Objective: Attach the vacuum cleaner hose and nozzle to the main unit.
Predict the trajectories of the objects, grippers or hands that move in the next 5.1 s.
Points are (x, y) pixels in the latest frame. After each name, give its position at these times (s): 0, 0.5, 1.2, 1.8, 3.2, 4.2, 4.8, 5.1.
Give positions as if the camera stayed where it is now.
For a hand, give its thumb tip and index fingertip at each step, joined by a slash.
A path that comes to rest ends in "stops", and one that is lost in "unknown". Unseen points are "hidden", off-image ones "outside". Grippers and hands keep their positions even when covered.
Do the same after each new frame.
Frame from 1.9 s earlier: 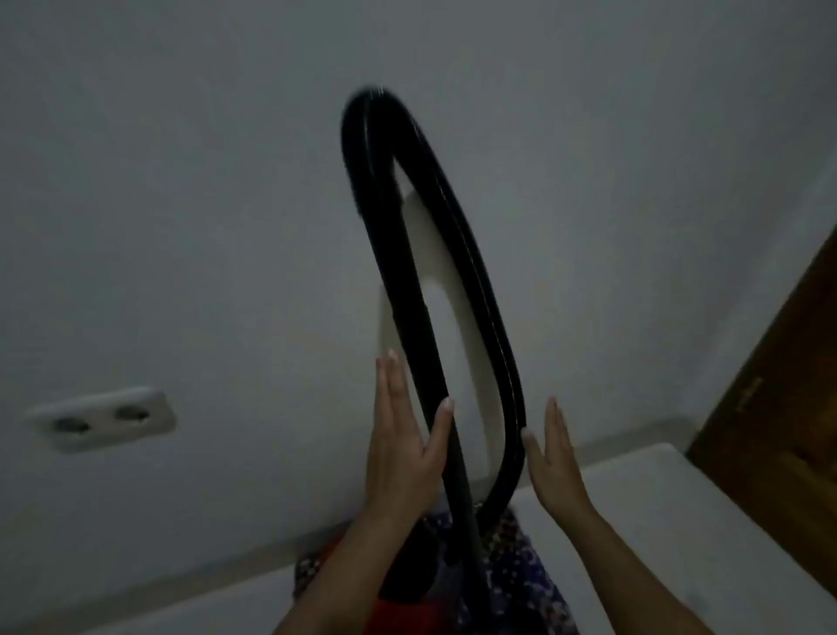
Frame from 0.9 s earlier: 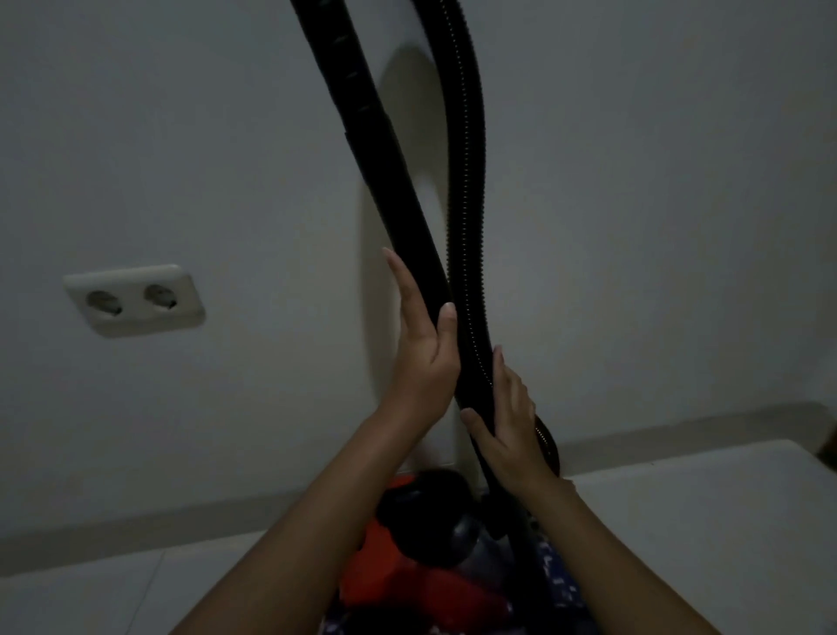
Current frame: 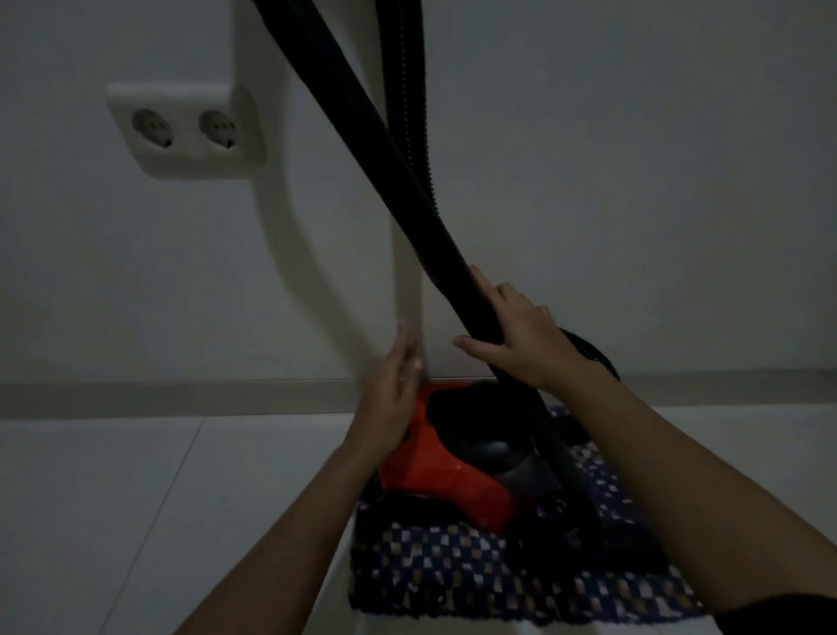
red canister vacuum cleaner body: (460, 452) (470, 458) (265, 533) outside (111, 527) stops
black vacuum wand with floor nozzle: (451, 275) (468, 349) (189, 240) outside outside outside outside outside
black ribbed vacuum hose: (412, 144) (355, 236) outside outside outside outside outside outside
left hand: (422, 353)/(404, 311) (478, 413)/(486, 379) (225, 438)/(260, 398) outside outside outside outside outside
right hand: (455, 334)/(469, 256) (491, 379)/(479, 301) (191, 251)/(256, 208) outside outside outside outside outside

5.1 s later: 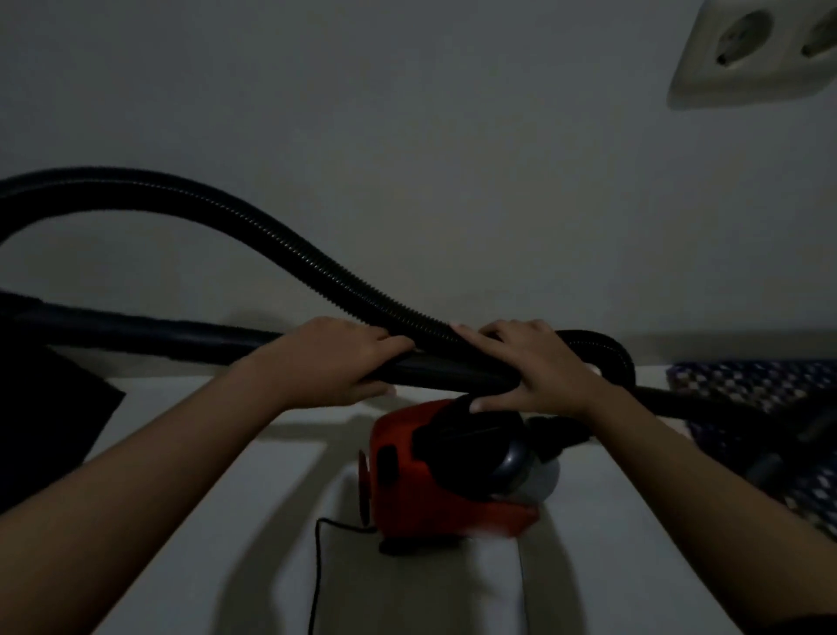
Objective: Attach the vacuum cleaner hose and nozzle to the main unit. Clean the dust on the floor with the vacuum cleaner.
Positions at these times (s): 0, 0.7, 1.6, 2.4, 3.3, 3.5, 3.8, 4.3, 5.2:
black vacuum wand with floor nozzle: (438, 372) (765, 510) outside outside outside outside outside outside outside
black ribbed vacuum hose: (288, 251) (341, 178) (572, 207) (716, 253) outside outside outside hidden hidden
left hand: (404, 379)/(425, 332) (786, 539)/(738, 506) outside unknown
right hand: (469, 401)/(456, 313) (796, 451)/outside outside outside outside outside outside outside outside

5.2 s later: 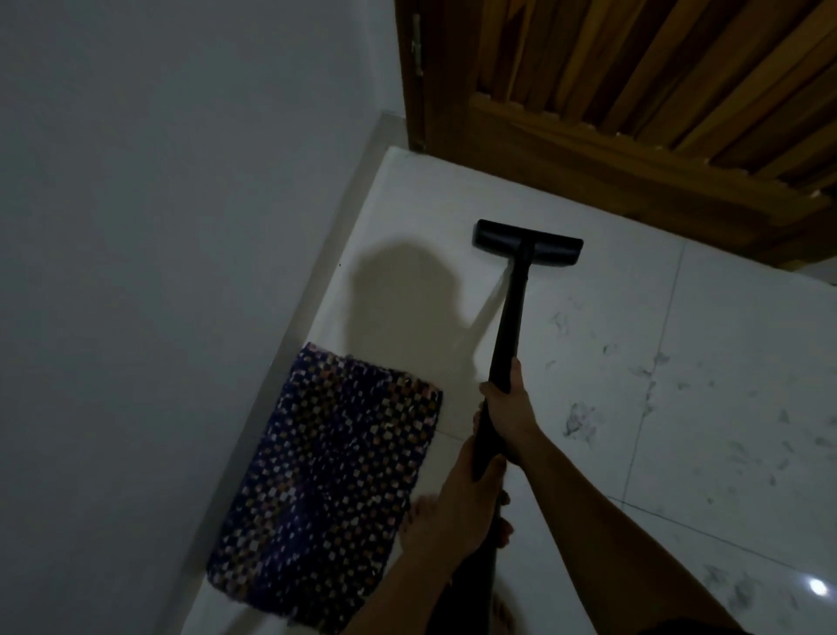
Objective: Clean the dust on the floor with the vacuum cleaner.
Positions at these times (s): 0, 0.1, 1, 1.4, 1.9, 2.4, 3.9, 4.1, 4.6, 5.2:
black vacuum wand with floor nozzle: (492, 432) (492, 414) (546, 482) (563, 521) (572, 558) (601, 607) outside outside outside outside
left hand: (503, 456)/(501, 438) (503, 432)/(499, 414) (574, 508)/(562, 477) (599, 557)/(585, 521) (613, 599)/(595, 557) outside/(634, 617) outside outside outside outside
right hand: (480, 388)/(504, 357) (483, 370)/(508, 339) (533, 429)/(553, 396) (549, 462)/(572, 424) (557, 493)/(576, 452) (584, 532)/(604, 493) outside outside outside outside

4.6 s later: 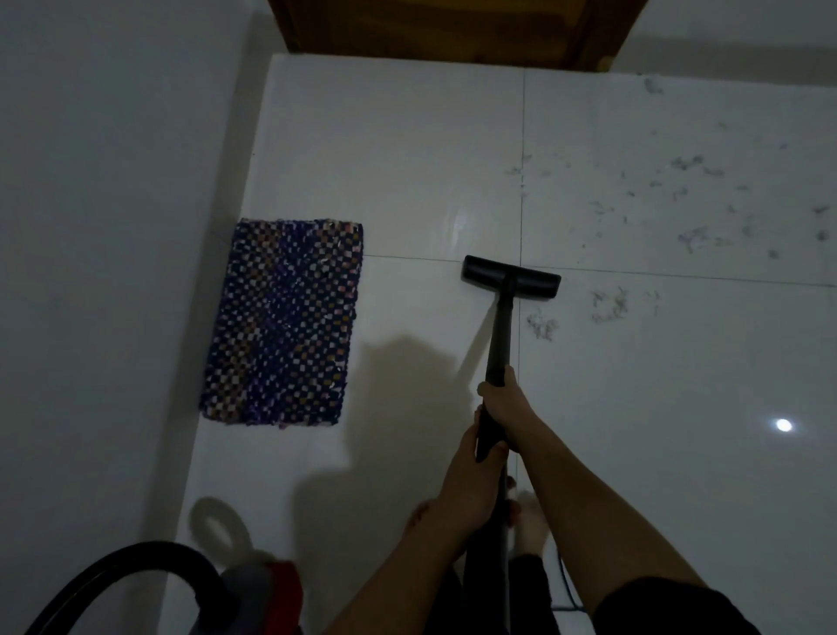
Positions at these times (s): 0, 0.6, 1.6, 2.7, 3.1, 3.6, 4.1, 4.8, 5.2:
black vacuum wand with floor nozzle: (490, 432) (516, 480) (540, 598) (555, 356) (554, 263) (583, 195) (650, 159) (683, 129) (688, 129)
black ribbed vacuum hose: (111, 567) (112, 616) outside (248, 495) hidden hidden hidden hidden hidden
left hand: (508, 438)/(498, 413) (538, 501)/(524, 466) outside/(551, 599) (580, 345)/(559, 337) (572, 250)/(556, 248) (605, 176)/(585, 182) (681, 133)/(656, 139) (712, 98)/(691, 105) (724, 103)/(701, 97)
right hand: (478, 391)/(498, 365) (499, 429)/(520, 399) (517, 540)/(529, 499) (533, 326)/(549, 297) (535, 248)/(551, 228) (563, 184)/(576, 167) (624, 147)/(637, 133) (661, 115)/(673, 103) (668, 113)/(680, 100)

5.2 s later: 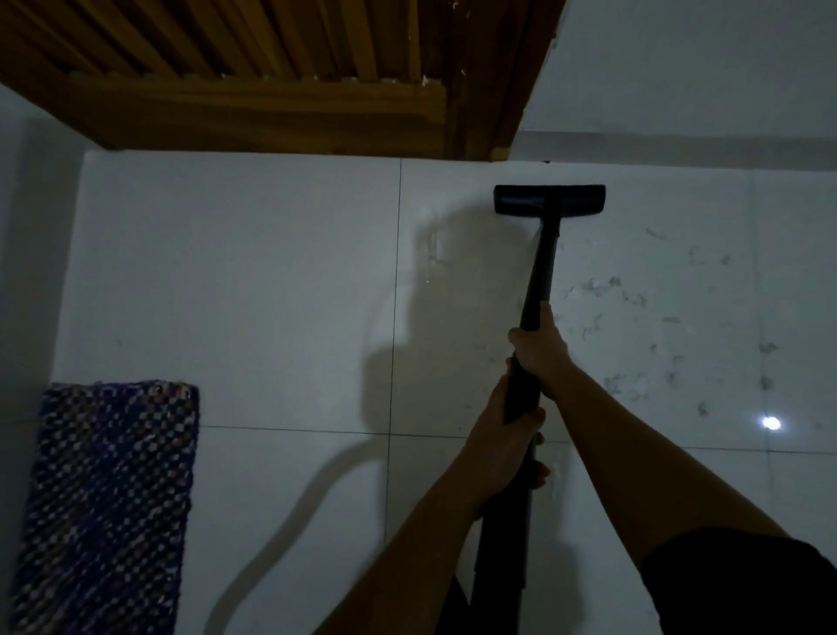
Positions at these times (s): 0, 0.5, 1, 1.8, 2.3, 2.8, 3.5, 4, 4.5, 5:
black vacuum wand with floor nozzle: (523, 390) (510, 468) (493, 563) outside outside outside outside outside outside outside
left hand: (545, 410)/(529, 366) (533, 499)/(524, 458) (513, 620)/(504, 555) outside outside outside outside outside outside outside
right hand: (512, 336)/(540, 300) (500, 397)/(530, 356) (483, 480)/(516, 432) (497, 625)/(526, 556) outside outside outside outside outside outside

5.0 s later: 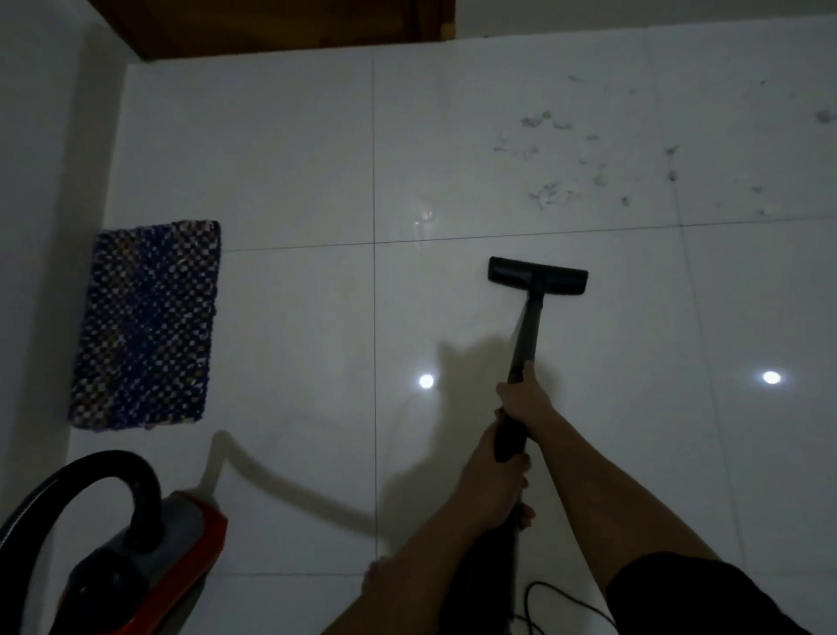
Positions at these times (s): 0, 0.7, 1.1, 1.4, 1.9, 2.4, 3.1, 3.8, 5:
black vacuum wand with floor nozzle: (510, 439) (510, 240) (517, 163) (528, 119) (571, 53) (602, 30) (542, 67) (587, 90) (651, 98)
black ribbed vacuum hose: (59, 488) (166, 315) hidden hidden hidden hidden (327, 113) (338, 137) (418, 117)
left hand: (529, 451)/(523, 419) (527, 222)/(517, 212) (531, 131)/(521, 129) (543, 81)/(536, 75) (593, 8)/(582, 7) outside (565, 27)/(555, 25) (616, 48)/(602, 53) (687, 58)/(674, 65)
right hand: (498, 388)/(526, 357) (494, 227)/(520, 198) (501, 153)/(525, 129) (512, 117)/(530, 94) (551, 53)/(564, 37) (582, 28)/(599, 11) (521, 66)/(534, 50) (569, 77)/(586, 59) (628, 89)/(646, 72)

